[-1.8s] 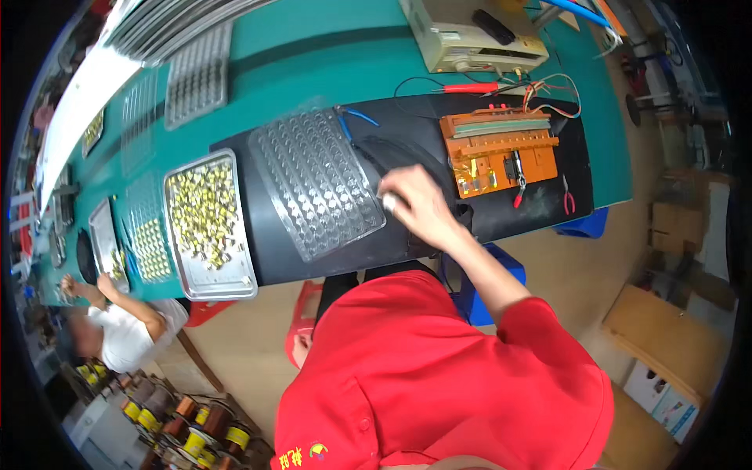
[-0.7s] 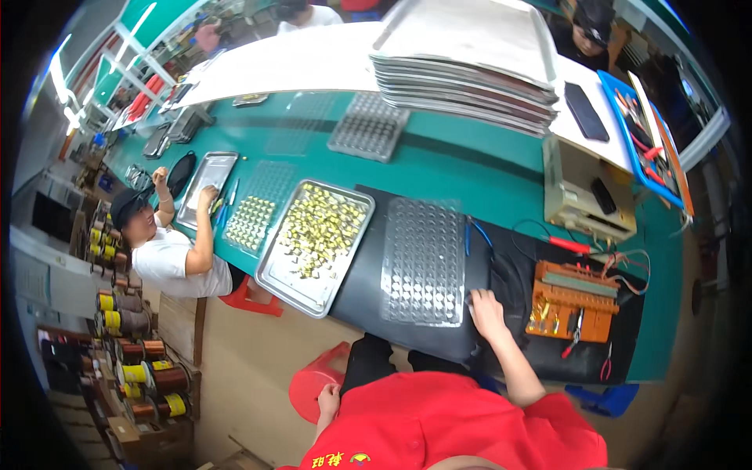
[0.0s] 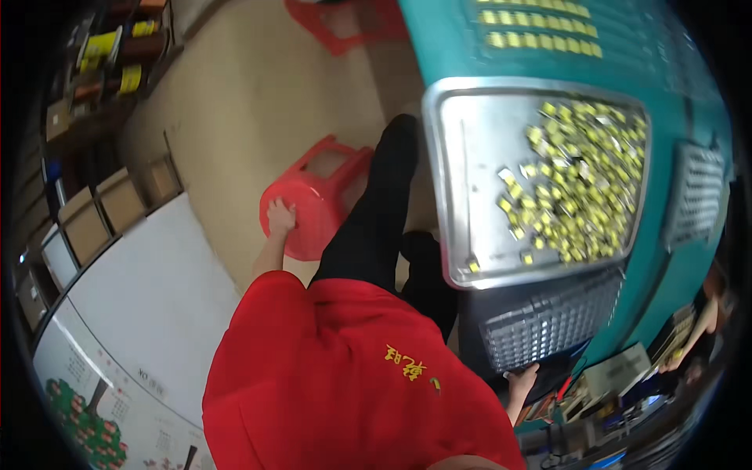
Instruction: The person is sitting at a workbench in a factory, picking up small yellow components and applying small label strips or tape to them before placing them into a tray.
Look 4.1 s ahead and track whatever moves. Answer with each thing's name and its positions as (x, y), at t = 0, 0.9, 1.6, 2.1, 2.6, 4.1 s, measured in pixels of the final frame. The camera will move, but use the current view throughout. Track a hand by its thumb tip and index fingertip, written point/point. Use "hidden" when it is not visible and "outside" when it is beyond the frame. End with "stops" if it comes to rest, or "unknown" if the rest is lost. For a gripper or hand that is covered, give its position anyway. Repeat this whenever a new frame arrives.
red plastic stool: (310, 202) (409, 239) (409, 239) (409, 239) hidden hidden
left hand: (296, 209)/(280, 199) (349, 210)/(326, 193) (360, 129)/(352, 119) (385, 146)/(376, 131) (405, 208)/(413, 189) (387, 201)/(407, 195)
right hand: (508, 374)/(530, 362) (507, 374)/(522, 368) (516, 360)/(521, 359) (526, 350)/(537, 348) (535, 365)/(544, 362) (566, 295)/(577, 292)

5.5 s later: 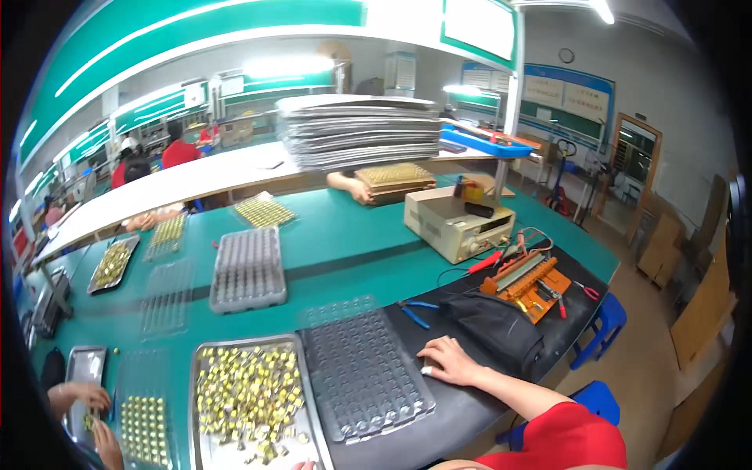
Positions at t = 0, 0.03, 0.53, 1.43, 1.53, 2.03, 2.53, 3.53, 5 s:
small yellow component: hidden hidden hidden hidden hidden hidden (126, 454) (126, 454) outside
left hand: outside/(305, 469) outside/(299, 469) (349, 458)/(337, 449) outside/(322, 467) outside/(323, 465) outside/(343, 469) (370, 468)/(354, 458) (360, 460)/(349, 453) outside
right hand: (425, 371)/(419, 354) (424, 370)/(419, 354) (450, 354)/(448, 344) (465, 364)/(453, 340) (466, 354)/(454, 330) (468, 355)/(458, 341) (486, 334)/(480, 325) (490, 333)/(482, 323) (483, 341)/(472, 330)

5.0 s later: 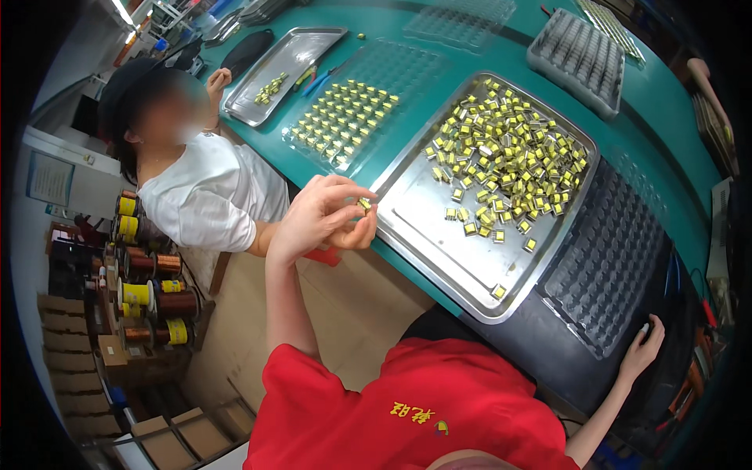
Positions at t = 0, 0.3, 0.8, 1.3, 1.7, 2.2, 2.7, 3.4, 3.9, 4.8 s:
small yellow component: (364, 204) (387, 197) (512, 249) (512, 250) (508, 245) (507, 238) (471, 234) (457, 229) (460, 227) (361, 201)
left hand: (354, 209)/(366, 193) (398, 216)/(391, 183) (494, 258)/(489, 242) (495, 259)/(494, 243) (490, 252)/(495, 238) (494, 249)/(491, 233) (467, 242)/(463, 228) (462, 245)/(453, 231) (467, 245)/(460, 229) (359, 200)/(359, 195)
right hand: (646, 333)/(654, 316) (647, 337)/(656, 321) (643, 323)/(650, 307) (642, 322)/(650, 305) (643, 320)/(650, 304) (645, 315)/(652, 298) (637, 323)/(648, 300) (481, 261)/(479, 248) (490, 257)/(480, 245) (520, 325)/(513, 319)

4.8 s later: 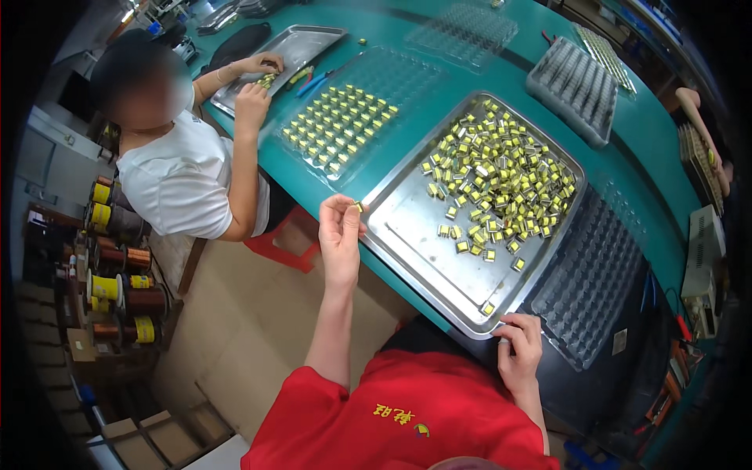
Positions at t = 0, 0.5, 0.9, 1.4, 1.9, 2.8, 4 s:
small yellow component: (357, 207) (438, 249) (381, 121) hidden hidden hidden hidden
left hand: (351, 205)/(350, 199) (430, 253)/(432, 241) (382, 127)/(378, 112) (386, 34)/(383, 31) (379, 33)/(377, 29) (376, 170)/(388, 144) (397, 226)/(397, 208)
right hand: (506, 339)/(501, 333) (520, 331)/(531, 312) (517, 312)/(512, 307) (518, 308)/(517, 292) (523, 302)/(523, 283) (498, 328)/(493, 314) (503, 322)/(500, 312)

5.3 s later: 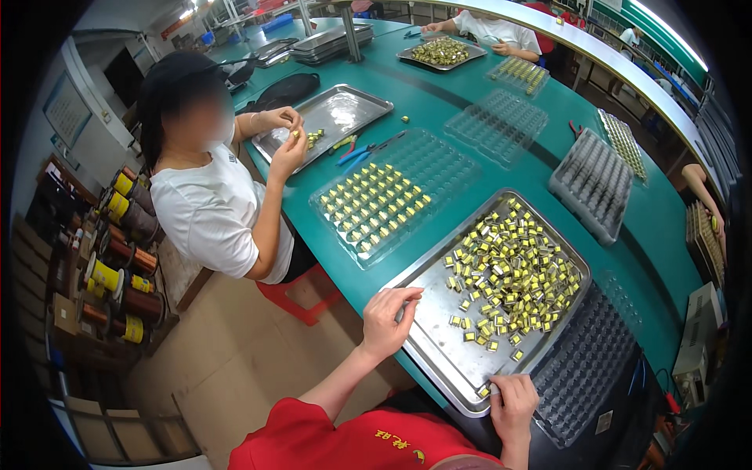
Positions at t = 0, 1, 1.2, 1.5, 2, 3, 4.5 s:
small square metal plate: (604, 423) (604, 423) (604, 423) (604, 423) (601, 385) (617, 393) (584, 316)
blue-handled cutters: (638, 372) (638, 372) (638, 372) (638, 372) (638, 372) (638, 372) (611, 363)
left hand: (413, 303)/(417, 293) (424, 296)/(431, 285) (410, 267)/(414, 251) (416, 245)/(417, 223) (577, 345)/(597, 334) (561, 230)/(577, 225) (578, 287)/(584, 292)
right hand: (498, 392)/(495, 380) (494, 395)/(496, 387) (490, 365)/(495, 352) (567, 371)/(572, 366) (592, 392)/(615, 383) (614, 405)/(617, 396) (626, 376)/(627, 370)

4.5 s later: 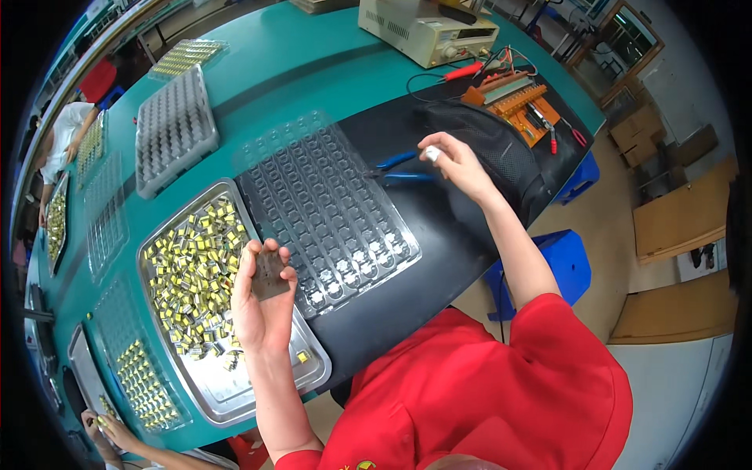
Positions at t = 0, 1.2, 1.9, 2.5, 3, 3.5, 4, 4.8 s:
small square metal plate: (269, 276) (250, 280) (253, 277) (254, 283) (236, 295) (248, 283) (312, 273) (301, 274)
small yellow component: (303, 357) (303, 357) (303, 357) (303, 357) (303, 357) (308, 351) (328, 258) (323, 257)
blue-handled cutters: (397, 170) (450, 172) stops
clear plastic blister tray: (327, 209) (327, 216) (341, 212) (342, 209) (350, 183) stops
left hand: (244, 255)/(253, 247) (224, 256)/(230, 244) (230, 251)/(234, 237) (233, 256)/(237, 244) (215, 265)/(219, 250) (235, 256)/(239, 242) (337, 262)/(332, 241) (321, 260)/(324, 249)
right hand: (426, 152)/(421, 145) (400, 221)/(395, 197) (433, 212)/(425, 182) (423, 204)/(417, 178) (386, 270)/(368, 264) (323, 353)/(303, 350) (343, 257)/(304, 222) (345, 244)/(330, 238)

